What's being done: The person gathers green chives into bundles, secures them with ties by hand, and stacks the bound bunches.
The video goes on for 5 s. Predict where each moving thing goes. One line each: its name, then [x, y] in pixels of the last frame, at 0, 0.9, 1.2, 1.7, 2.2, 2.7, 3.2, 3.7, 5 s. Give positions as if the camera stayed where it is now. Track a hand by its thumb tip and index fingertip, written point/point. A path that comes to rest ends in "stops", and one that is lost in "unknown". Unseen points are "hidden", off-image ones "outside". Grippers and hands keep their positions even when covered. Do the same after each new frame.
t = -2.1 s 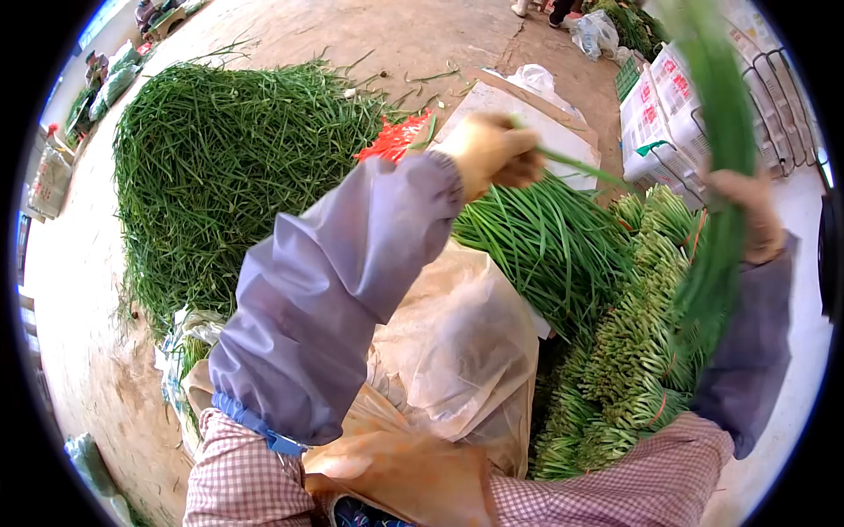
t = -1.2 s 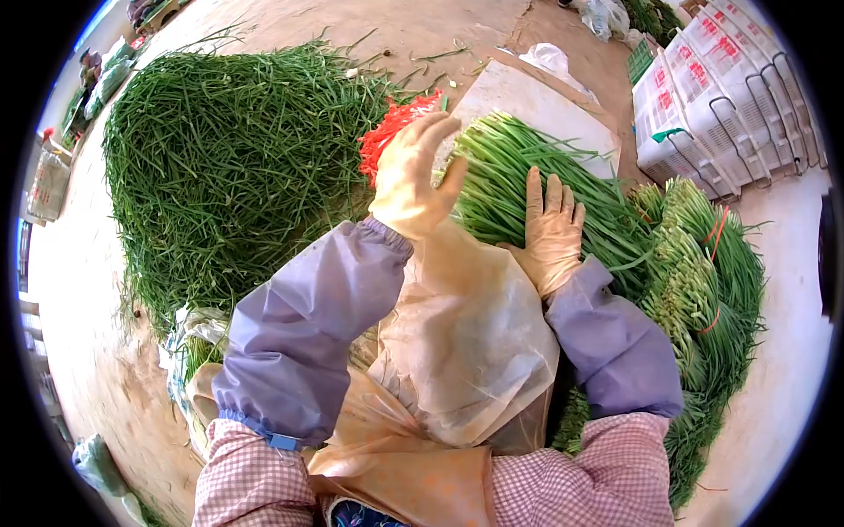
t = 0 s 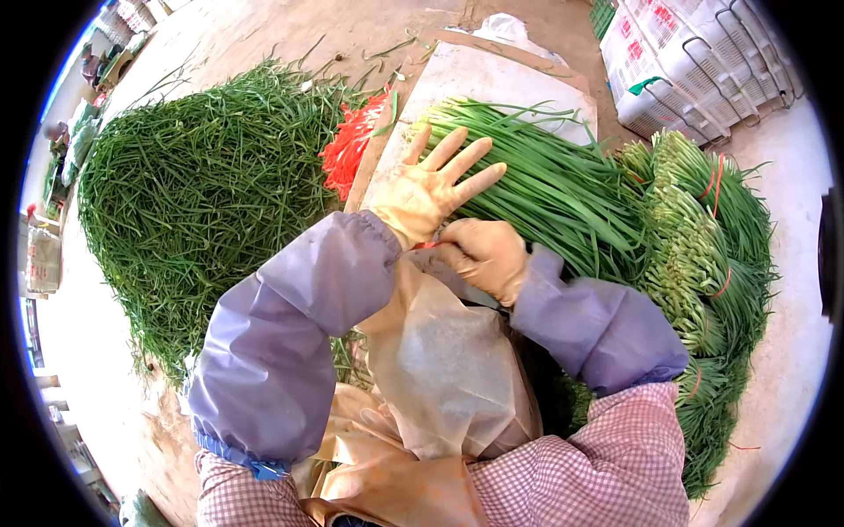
bunch of green chives: [538, 182] [517, 177] [489, 197] [482, 219] [481, 223] [481, 221] [478, 234] [487, 245] [481, 248]
red plastic tie: [427, 245] [502, 234] [502, 234] [502, 234] [443, 306] [485, 275] [507, 239] [491, 203] [461, 183]
left hand: [451, 205]/[503, 166] [468, 221]/[490, 196] [455, 250]/[476, 228] [446, 286]/[457, 267] [433, 303]/[442, 276] [458, 290]/[457, 275] [460, 266]/[465, 248] [474, 236]/[470, 222] [455, 193]/[447, 196]
right hand: [440, 246]/[437, 242] [506, 93]/[515, 100] [493, 156]/[503, 166] [473, 153]/[487, 144] [456, 134]/[464, 131] [492, 143]/[487, 147] [468, 176]/[461, 178] [469, 168]/[463, 163] [463, 188]/[455, 185]

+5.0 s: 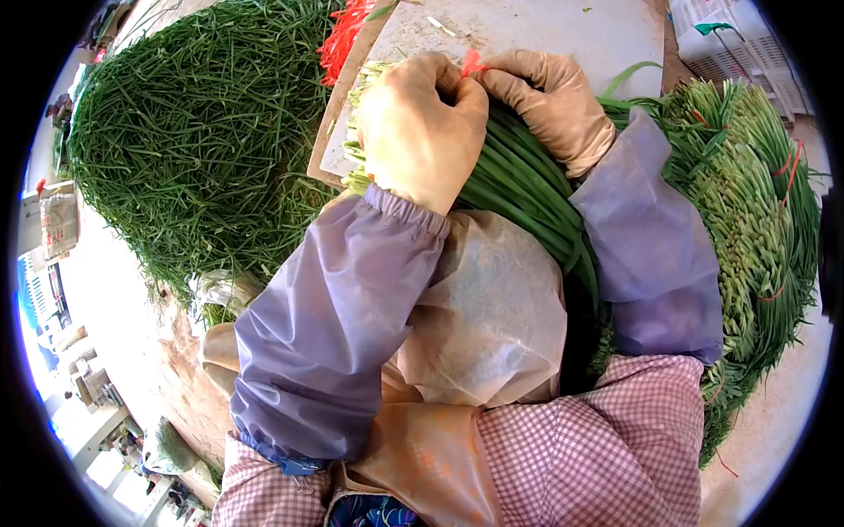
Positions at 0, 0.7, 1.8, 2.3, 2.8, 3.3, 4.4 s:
bunch of green chives: [501, 165] [501, 164] [499, 164] [497, 166] [497, 164] [495, 157] [551, 125]
red plastic tie: [472, 66] [484, 99] [483, 81] [478, 82] [479, 88] [476, 80] [498, 145]
left hand: [466, 82]/[454, 87] [488, 97]/[471, 99] [473, 90]/[450, 92] [484, 93]/[458, 95] [477, 90]/[463, 84] [495, 98]/[485, 76] [472, 180]/[448, 45]
right hand: [480, 77]/[470, 74] [488, 71]/[478, 70] [487, 75]/[479, 71] [488, 89]/[477, 77] [489, 73]/[479, 79] [506, 62]/[506, 52] [513, 213]/[510, 216]

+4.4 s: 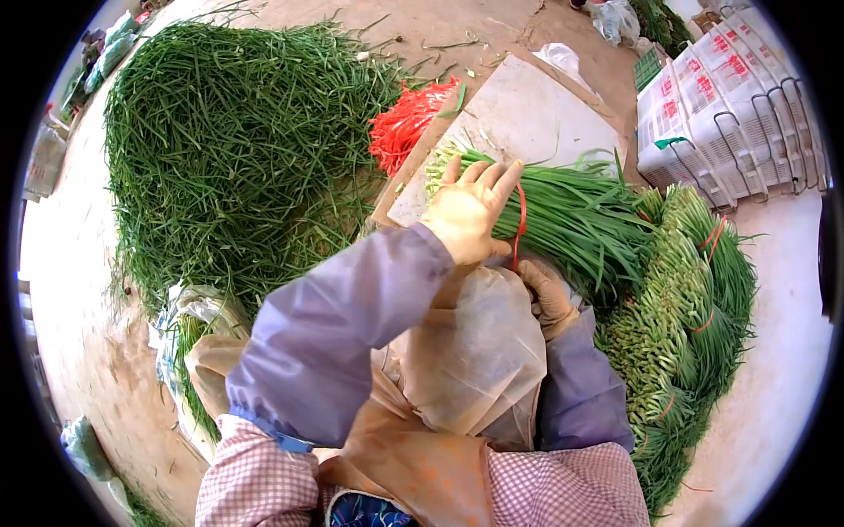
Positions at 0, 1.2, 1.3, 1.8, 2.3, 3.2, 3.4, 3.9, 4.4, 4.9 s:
bunch of green chives: [554, 215] [576, 161] [597, 139] [541, 193] [531, 190] [527, 190] [529, 191] [531, 189] [560, 195] [556, 202]
red plastic tie: [521, 224] hidden hidden [512, 193] [514, 189] [514, 188] [515, 188] [512, 190] [551, 190] [506, 219]
left hand: [503, 242]/[515, 160] [508, 248]/[500, 133] [524, 229]/[523, 123] [378, 162]/[375, 138] [427, 214]/[419, 205] [418, 200]/[410, 197] [275, 181]/[275, 181] [459, 193]/[462, 182] [498, 200]/[526, 154] [486, 211]/[520, 157]
right hand: [520, 269]/[517, 272] [506, 216]/[510, 192] [511, 201]/[516, 183] [501, 242]/[499, 255] [526, 212]/[518, 219] [527, 214]/[517, 220] [527, 213]/[517, 220] [525, 226]/[517, 227] [541, 201]/[539, 207] [486, 272]/[487, 270]

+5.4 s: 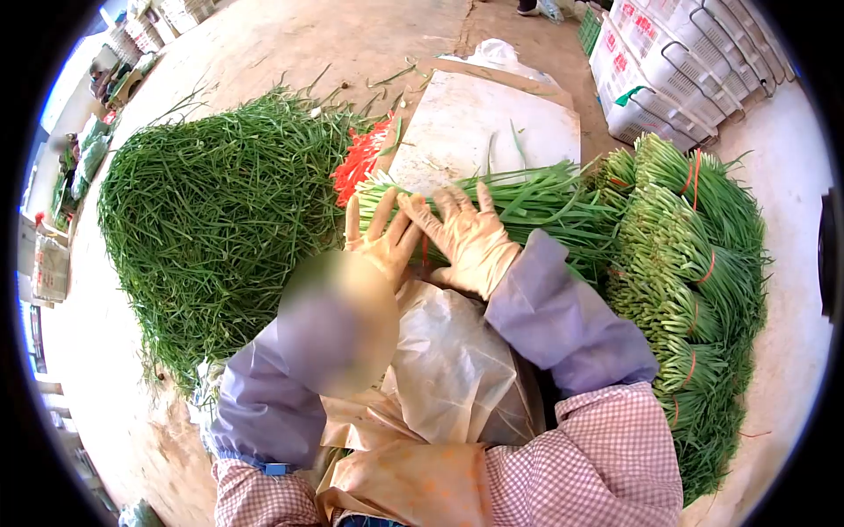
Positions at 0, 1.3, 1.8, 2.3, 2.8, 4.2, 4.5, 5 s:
bunch of green chives: [494, 213] [211, 433] [201, 455] [207, 452] [207, 448] [224, 433] stops
red plastic tie: [425, 248] [158, 427] [161, 436] [163, 430] [162, 425] [174, 398] [174, 399] [182, 408]
left hand: [409, 259]/[423, 208] [164, 450]/[162, 417] [169, 466]/[157, 418] [168, 460]/[159, 412] [168, 456]/[160, 414] [172, 418]/[179, 394] [173, 417]/[181, 395] [176, 426]/[185, 397]
right hand: [432, 269]/[410, 196] [255, 413]/[249, 402] [262, 439]/[253, 426] [242, 433]/[247, 425] [263, 431]/[263, 421] [294, 442]/[278, 433] [290, 446]/[280, 438] [243, 465]/[251, 462]

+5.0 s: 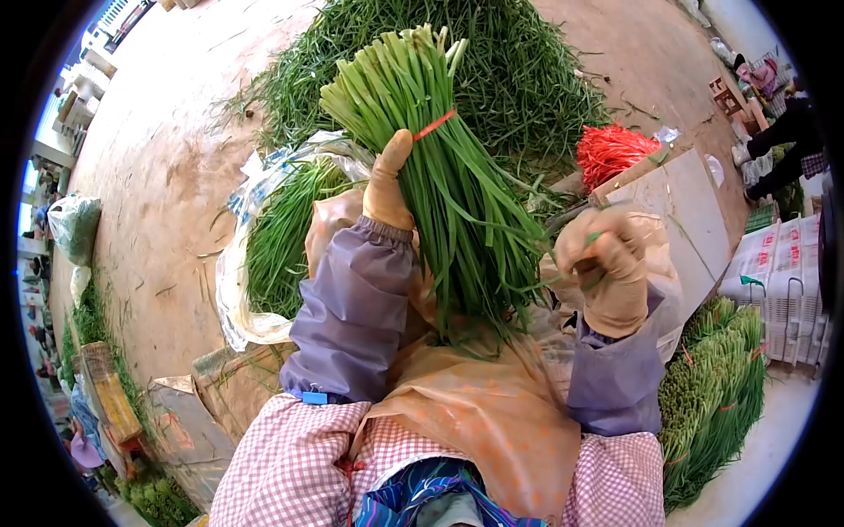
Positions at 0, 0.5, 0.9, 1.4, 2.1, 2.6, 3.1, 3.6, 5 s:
bunch of green chives: [451, 184] [452, 177] [442, 175] [441, 184] [480, 186] [501, 206] [506, 220] [508, 225] [529, 256]
red plastic tie: [434, 125] [429, 125] [422, 118] [423, 117] [490, 188] [493, 218] [487, 232] [477, 232] [476, 230]
left hand: [400, 130]/[442, 124] [383, 139]/[433, 124] [378, 130]/[432, 124] [395, 124]/[433, 122] [464, 194]/[483, 143] [484, 226]/[510, 162] [479, 233]/[518, 183] [467, 228]/[522, 189] [503, 255]/[541, 221]
right hand: [610, 239]/[589, 243] [588, 228]/[593, 212] [582, 181]/[571, 195] [522, 254]/[533, 256] [534, 191]/[578, 126] [604, 184]/[631, 137] [692, 132]/[688, 132] [631, 180]/[632, 162] [630, 139]/[630, 145]

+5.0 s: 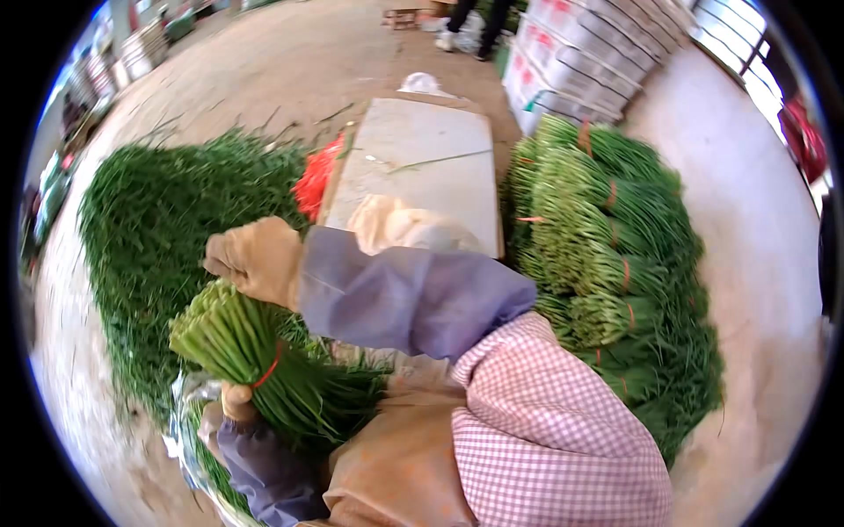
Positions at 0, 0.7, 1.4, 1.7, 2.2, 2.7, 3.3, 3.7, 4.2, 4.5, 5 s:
bunch of green chives: [274, 366] [259, 238] [638, 287] [607, 202] hidden hidden hidden hidden hidden hidden hidden
red plastic tie: [269, 366] [198, 169] [614, 278] [614, 278] hidden hidden hidden hidden hidden hidden hidden
red plastic tie: hidden hidden hidden hidden hidden hidden [307, 132] [421, 89] hidden hidden hidden
left hand: [248, 392]/[266, 334] [143, 231]/[220, 163] [303, 274]/[297, 258] [268, 319]/[264, 295] [226, 405]/[210, 378] [238, 411]/[215, 379] [238, 405]/[218, 376] [243, 401]/[220, 371] [223, 476]/[218, 475] [209, 421]/[180, 422] [211, 426]/[190, 417]
right hand: [210, 254]/[221, 250] [323, 351]/[313, 208] [691, 265]/[691, 262] [647, 194]/[649, 184] [303, 201]/[306, 197] [321, 201]/[322, 193] [312, 156]/[316, 159] [417, 104]/[428, 119] [190, 353]/[178, 348] [233, 455]/[230, 451] [236, 441]/[236, 441]

